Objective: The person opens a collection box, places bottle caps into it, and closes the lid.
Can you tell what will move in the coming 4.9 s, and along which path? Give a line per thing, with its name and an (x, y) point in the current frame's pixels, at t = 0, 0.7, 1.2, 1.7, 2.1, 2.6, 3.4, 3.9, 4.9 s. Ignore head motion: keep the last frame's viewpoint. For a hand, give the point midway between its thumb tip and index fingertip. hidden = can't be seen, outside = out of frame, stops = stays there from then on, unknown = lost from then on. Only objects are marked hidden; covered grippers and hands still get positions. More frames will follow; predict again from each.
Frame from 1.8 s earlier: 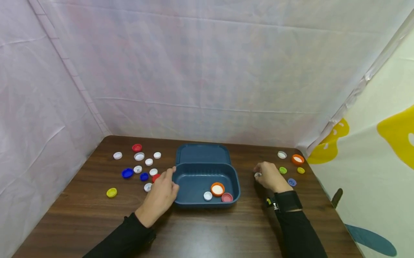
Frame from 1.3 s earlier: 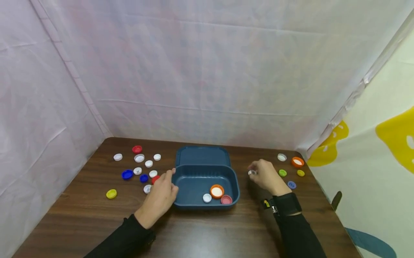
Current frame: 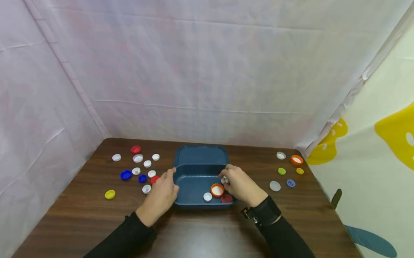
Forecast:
large orange cap with white lining: (296, 160) (296, 160) (296, 160) (296, 160) (294, 160) (292, 159) (293, 159) (288, 161) (276, 156)
right hand: (220, 182) (221, 178) (228, 168) (254, 159) (278, 157) (290, 162) (291, 162) (287, 162) (273, 155)

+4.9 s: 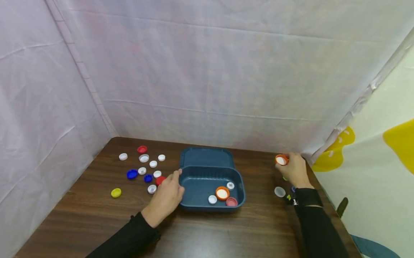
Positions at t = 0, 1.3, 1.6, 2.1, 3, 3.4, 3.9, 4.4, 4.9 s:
large orange cap with white lining: (281, 161) (213, 179) (208, 189) (207, 193) stops
right hand: (278, 160) (211, 180) (209, 185) (212, 182) (242, 156) (260, 154) (275, 157) stops

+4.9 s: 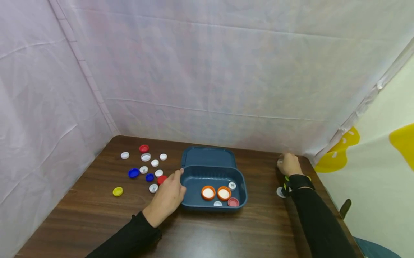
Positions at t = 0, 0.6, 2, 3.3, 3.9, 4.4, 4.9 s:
wide white bottle cap: (281, 161) (269, 157) (216, 182) (211, 181) stops
yellow bottle cap: (307, 178) (307, 178) (307, 178) (307, 178) hidden hidden (298, 173)
right hand: (277, 160) (264, 155) (217, 176) (257, 161) (290, 166) (298, 176) (296, 174)

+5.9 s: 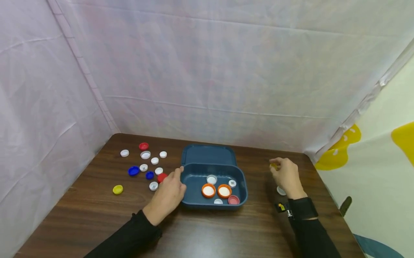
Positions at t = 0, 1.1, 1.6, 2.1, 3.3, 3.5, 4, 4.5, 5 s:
yellow bottle cap: (274, 166) (220, 190) (219, 201) stops
green bottle cap: (290, 175) (290, 175) (290, 175) (290, 175) hidden hidden (283, 174) (282, 173) (278, 171)
right hand: (268, 164) (218, 187) (224, 183) (235, 174) (276, 170) (277, 171) (278, 173) (277, 171) (271, 169)

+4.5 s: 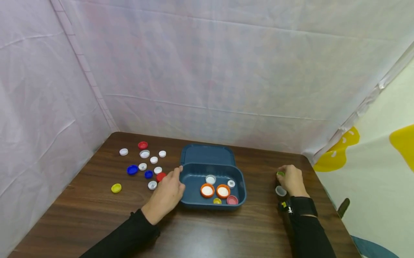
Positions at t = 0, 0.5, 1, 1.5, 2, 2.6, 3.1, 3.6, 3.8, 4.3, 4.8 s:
green bottle cap: (281, 173) (276, 171) (261, 167) (241, 173) (233, 188) stops
right hand: (276, 172) (270, 169) (255, 167) (236, 174) (231, 184) (234, 180) (242, 175) (258, 171) (264, 176) (272, 187) (271, 190)

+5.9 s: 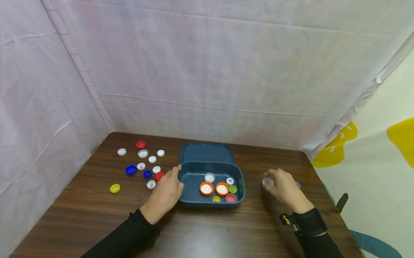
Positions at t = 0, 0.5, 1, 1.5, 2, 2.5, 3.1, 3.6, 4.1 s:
translucent grey bottle cap: (268, 182) (253, 177) (217, 185) (201, 198) stops
right hand: (261, 181) (246, 177) (212, 185) (203, 188) (214, 182) (226, 178) (254, 170) (277, 173) (284, 178)

